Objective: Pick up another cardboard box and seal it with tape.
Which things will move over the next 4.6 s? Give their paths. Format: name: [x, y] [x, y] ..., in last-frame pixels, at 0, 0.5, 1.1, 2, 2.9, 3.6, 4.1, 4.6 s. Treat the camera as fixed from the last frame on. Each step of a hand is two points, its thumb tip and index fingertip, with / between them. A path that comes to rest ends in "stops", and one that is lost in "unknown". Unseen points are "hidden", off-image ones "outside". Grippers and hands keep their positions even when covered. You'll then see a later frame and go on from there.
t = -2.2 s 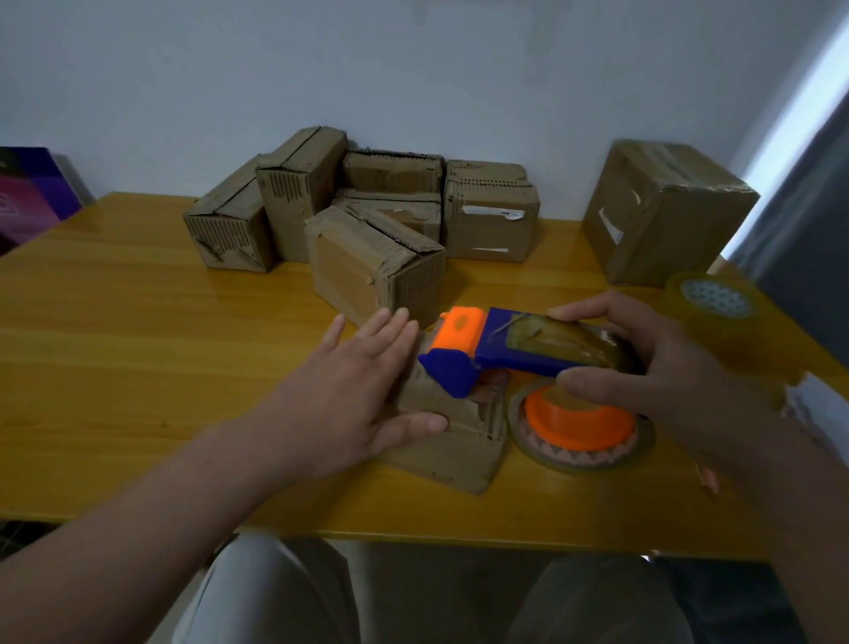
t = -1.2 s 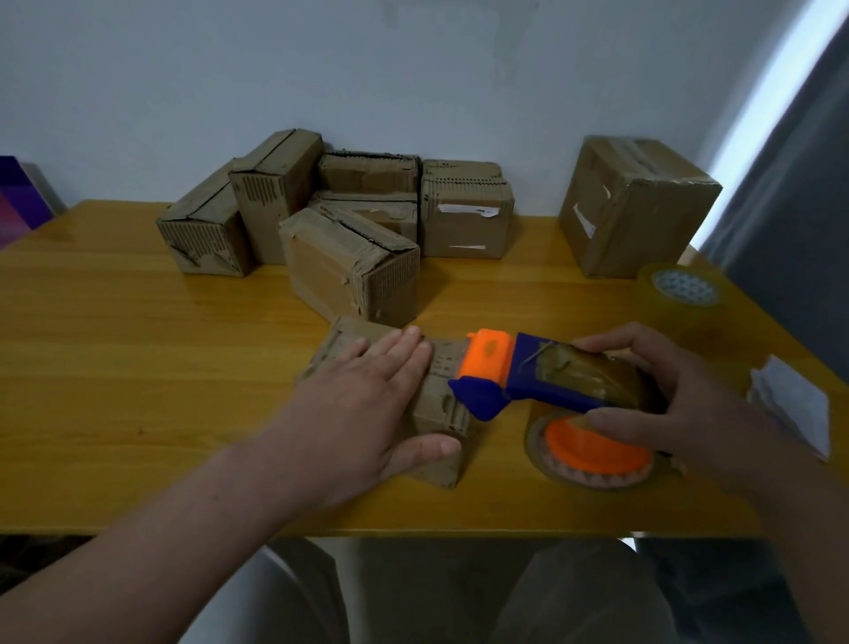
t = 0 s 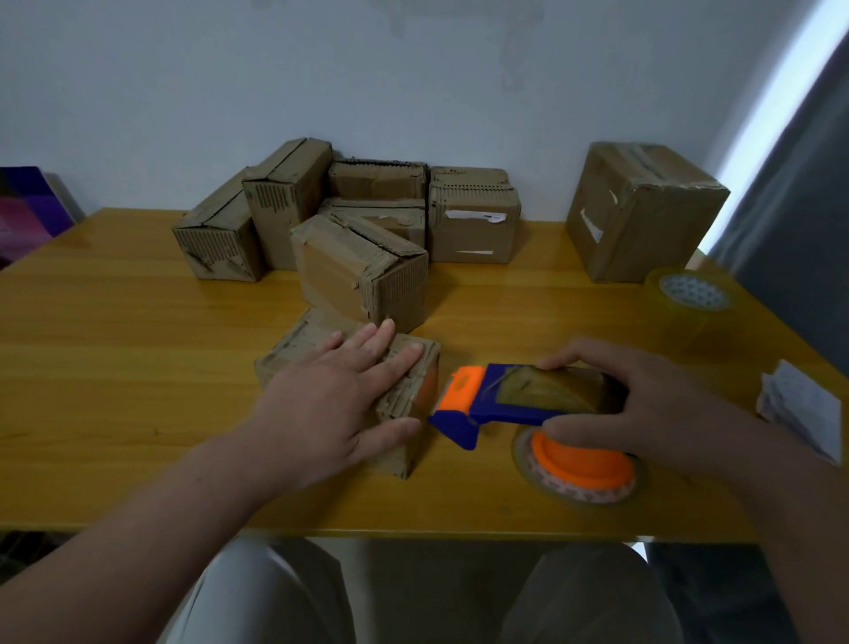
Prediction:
small cardboard box: [353, 388] [352, 388] [357, 376] [380, 366] [371, 364] stops
orange and blue tape dispenser: [547, 418] [534, 400] [560, 391] [552, 367] [509, 348] [508, 376] [502, 383] [492, 385]
left hand: [420, 420]/[427, 333] [421, 418]/[427, 335] [363, 409]/[415, 342] [380, 421]/[415, 325] [301, 332]/[297, 343] [314, 361]/[299, 397] [296, 373]/[309, 327] [397, 425]/[410, 320]
right hand: [534, 430]/[524, 364] [496, 361]/[496, 358] [561, 377]/[543, 349] [561, 400]/[566, 323] [535, 388]/[507, 281] [531, 417]/[498, 317] [519, 425]/[495, 330] [516, 423]/[492, 328]

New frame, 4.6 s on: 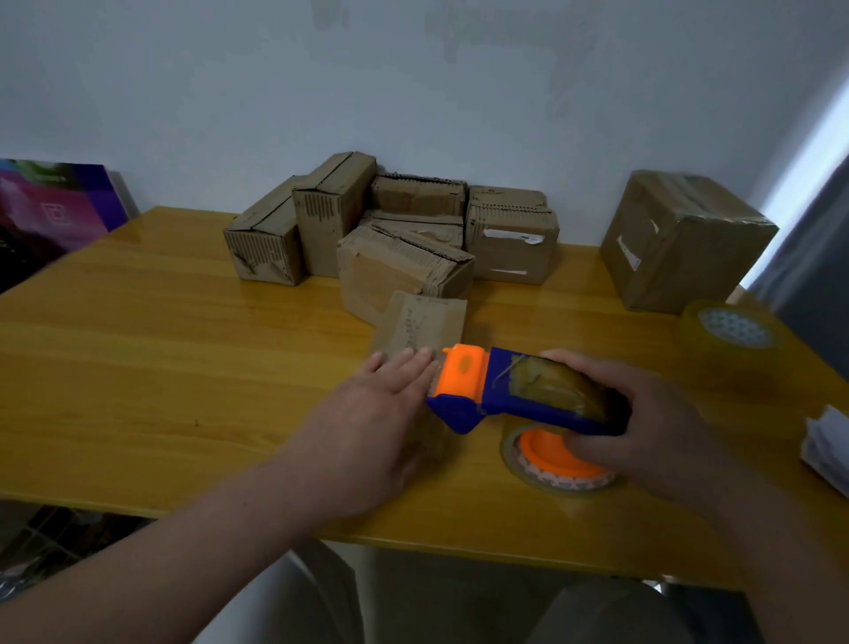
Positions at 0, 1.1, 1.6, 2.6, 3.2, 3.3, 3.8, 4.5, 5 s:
small cardboard box: [414, 373] [420, 374] [417, 374] [413, 405] [412, 412] [412, 411] [410, 410] [411, 410] [421, 409]
orange and blue tape dispenser: [536, 406] [577, 436] [595, 432] [582, 395] stops
left hand: [433, 438]/[455, 335] [417, 395]/[461, 334] [406, 405]/[446, 355] [452, 308]/[466, 262] [435, 365]/[451, 352] [434, 364]/[452, 351] [407, 329]/[394, 302] [415, 331]/[440, 297] [438, 345]/[441, 346]
right hand: [556, 447]/[538, 350] [565, 432]/[528, 377] [564, 427]/[552, 362] [476, 358]/[454, 340] [460, 331]/[460, 371] [463, 323]/[473, 372] [449, 322]/[448, 300] [437, 328]/[439, 292] [437, 273]/[458, 286]

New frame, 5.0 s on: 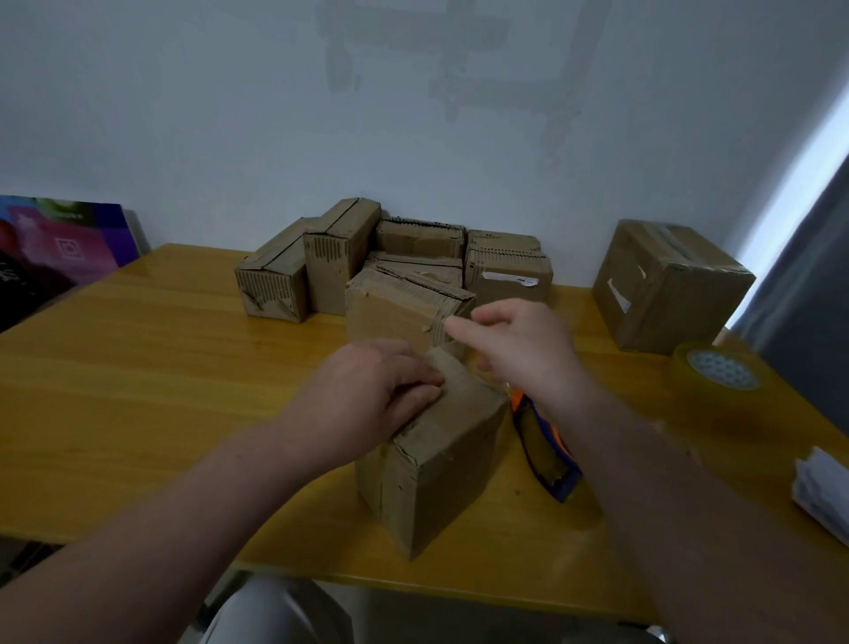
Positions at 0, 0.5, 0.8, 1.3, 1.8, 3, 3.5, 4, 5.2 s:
small cardboard box: [427, 447] [430, 446] [430, 448] [426, 451] [429, 455] [402, 456] [418, 436] [431, 422] [424, 421]
orange and blue tape dispenser: [557, 445] [557, 445] [557, 445] [557, 445] [557, 445] [557, 445] [557, 445] [572, 443] [579, 478]
left hand: [445, 387]/[447, 386] [466, 451]/[454, 370] [437, 456]/[448, 376] [437, 459]/[440, 401] [436, 457]/[430, 401] [354, 410]/[356, 366] [401, 446]/[401, 372] [401, 410]/[417, 368] [388, 363]/[394, 382]
right hand: [443, 318]/[461, 329] [459, 325]/[463, 353] [471, 355]/[462, 357] [454, 489]/[436, 334] [458, 510]/[436, 354] [446, 461]/[446, 393] [472, 419]/[473, 398] [557, 440]/[549, 388] [549, 449]/[526, 344]

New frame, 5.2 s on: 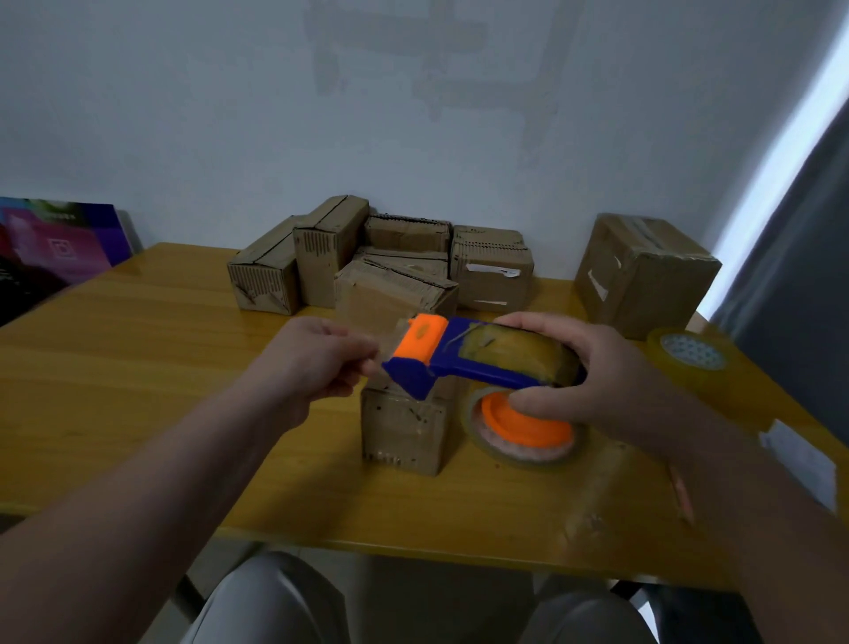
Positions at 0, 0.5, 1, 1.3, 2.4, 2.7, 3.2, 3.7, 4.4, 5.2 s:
orange and blue tape dispenser: [497, 377] [511, 401] [499, 403] [500, 404] [483, 407] [589, 438] [531, 441] [528, 445] [522, 443] [521, 428]
left hand: [371, 341]/[377, 358] [353, 362]/[355, 390] [355, 387]/[362, 419] [342, 404]/[351, 413] [362, 419]/[408, 352] [361, 418]/[404, 365] [365, 419]/[409, 366] [364, 419]/[408, 364] [375, 411]/[414, 355] [379, 405]/[419, 354]
right hand: [512, 405]/[493, 316] [513, 425]/[492, 339] [505, 432]/[484, 349] [503, 436]/[485, 348] [480, 435]/[473, 344] [584, 471]/[567, 379] [512, 445]/[488, 382] [507, 428]/[507, 418] [486, 417]/[509, 417] [470, 396]/[500, 393]

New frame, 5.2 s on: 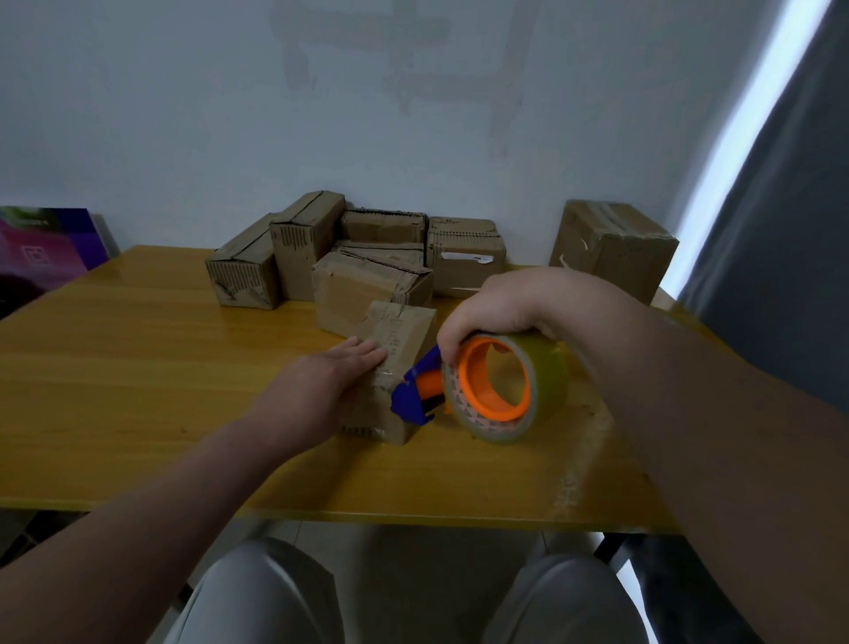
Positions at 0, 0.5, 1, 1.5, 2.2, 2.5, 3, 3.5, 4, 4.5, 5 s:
small cardboard box: [385, 372] [383, 371] [376, 346] [356, 404] [373, 414] [372, 402] [369, 400] [375, 401] [376, 402] [372, 398] [365, 402]
orange and blue tape dispenser: [480, 385] [484, 394] [527, 370] [504, 376] [473, 360] stops
left hand: [356, 383]/[392, 333] [361, 374]/[389, 335] [351, 299]/[366, 285] [361, 308]/[378, 322] [439, 383]/[421, 338] [389, 385]/[410, 342] [379, 386]/[401, 355] [380, 385]/[394, 354] [382, 385]/[389, 356] [381, 358]/[389, 352] [363, 334]/[372, 306]
right hand: [436, 363]/[464, 359] [441, 373]/[467, 367] [480, 350]/[526, 339] [497, 377]/[493, 331] [438, 318]/[395, 295] [410, 335]/[395, 335] [417, 335]/[416, 335] [409, 360]/[403, 343] [399, 335]/[396, 364] [431, 306]/[426, 346] [379, 372]/[388, 340]

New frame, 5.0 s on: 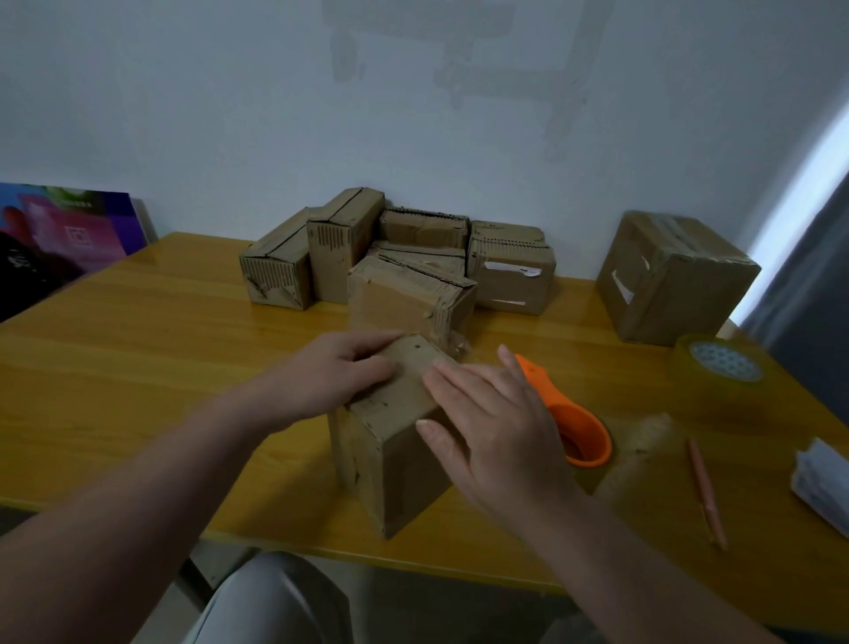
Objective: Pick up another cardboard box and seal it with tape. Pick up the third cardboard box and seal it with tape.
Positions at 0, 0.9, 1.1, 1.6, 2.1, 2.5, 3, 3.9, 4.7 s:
small cardboard box: [401, 434] [406, 437] [403, 435] [401, 435] [404, 441] [409, 452] [407, 395] [583, 246] [573, 251]
left hand: [404, 360]/[415, 326] [407, 371]/[423, 362] [400, 369]/[413, 370] [389, 364]/[387, 363] [394, 364]/[394, 364] [446, 434]/[408, 376] [373, 388]/[361, 292] [533, 283]/[542, 197] [493, 269]/[504, 235]
right hand: [422, 410]/[431, 370] [416, 440]/[446, 332] [418, 443]/[420, 325] [417, 465]/[395, 322] [436, 473]/[416, 346] [462, 440]/[442, 377] [479, 384]/[491, 329] [588, 282]/[611, 181] [556, 240]/[585, 219]

